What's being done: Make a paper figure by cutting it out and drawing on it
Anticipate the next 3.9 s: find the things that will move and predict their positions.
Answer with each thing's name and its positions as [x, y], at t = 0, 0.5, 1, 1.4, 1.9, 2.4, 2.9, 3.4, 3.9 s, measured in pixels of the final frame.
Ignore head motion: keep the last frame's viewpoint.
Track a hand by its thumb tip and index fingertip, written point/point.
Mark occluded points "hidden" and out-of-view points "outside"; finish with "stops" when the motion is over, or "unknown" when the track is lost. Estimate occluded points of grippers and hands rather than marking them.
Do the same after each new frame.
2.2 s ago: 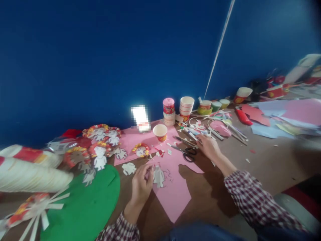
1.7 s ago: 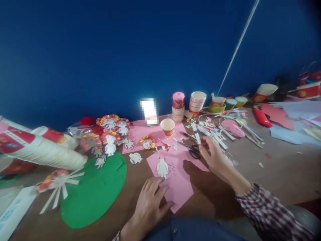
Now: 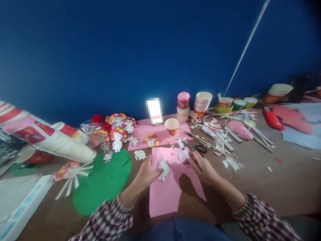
white marker with purple band: [184, 150] [222, 130] [191, 147] [197, 144] [199, 142] [195, 150] [188, 160] [169, 167] [144, 167]
cut pink paper sheet: [168, 181] [161, 161] [121, 175] [127, 185] [164, 190] [167, 181] [167, 180] [165, 183] [162, 187]
white paper figure cutout: [164, 170] [164, 149] [112, 157] [121, 165] [156, 179] [159, 169] [159, 170] [155, 166] [153, 174]
white marker cap: [180, 143] [224, 120] [186, 139] [194, 133] [197, 131] [191, 137] [182, 149] [162, 158] [131, 158]
left hand: [161, 167]/[157, 160] [161, 147]/[160, 134] [115, 154]/[114, 144] [126, 165]/[124, 153] [158, 178]/[152, 165] [156, 169]/[147, 157] [156, 165]/[146, 154] [173, 175]/[173, 164] [143, 162]/[152, 163]
right hand: [189, 158]/[188, 158] [218, 140]/[217, 138] [194, 154]/[193, 154] [197, 149]/[195, 149] [200, 149]/[198, 149] [197, 157]/[193, 157] [193, 168]/[189, 171] [173, 173]/[172, 173] [168, 160]/[168, 152]

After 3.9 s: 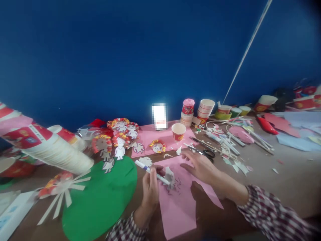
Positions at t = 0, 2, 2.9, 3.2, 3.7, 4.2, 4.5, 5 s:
white marker with purple band: [155, 174] [172, 180] [186, 168] [186, 168] [197, 205] [202, 235] outside outside
cut pink paper sheet: [180, 194] [182, 183] stops
white marker cap: [140, 164] [157, 162] [181, 153] [180, 153] [170, 185] hidden hidden hidden
right hand: [181, 164]/[179, 157] [177, 186]/[169, 170] [189, 174]/[181, 171] [189, 174]/[181, 170] [196, 216]/[193, 216] outside outside outside

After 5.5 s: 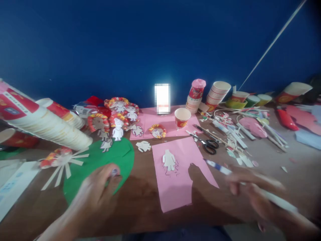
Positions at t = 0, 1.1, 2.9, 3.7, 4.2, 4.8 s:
white marker with purple band: [251, 187] [222, 154] [218, 147] [187, 158] [186, 158] [193, 156]
white marker cap: [115, 172] [204, 153] hidden [206, 136] stops
left hand: [119, 172]/[116, 180] [179, 194]/[181, 191] [180, 177]/[176, 163] [168, 169]/[174, 164] [168, 169]/[174, 164] [168, 167]/[173, 162]
right hand: [240, 185]/[225, 180] [210, 155]/[206, 151] [205, 146]/[200, 139] [183, 157]/[177, 153] [183, 157]/[176, 154] [187, 154]/[179, 146]

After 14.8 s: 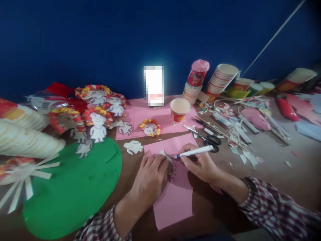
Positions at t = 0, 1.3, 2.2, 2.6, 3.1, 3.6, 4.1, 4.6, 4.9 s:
right hand: [181, 156]/[181, 158] [180, 158]/[179, 159] [180, 158]/[180, 160] [180, 160]/[181, 161] stops

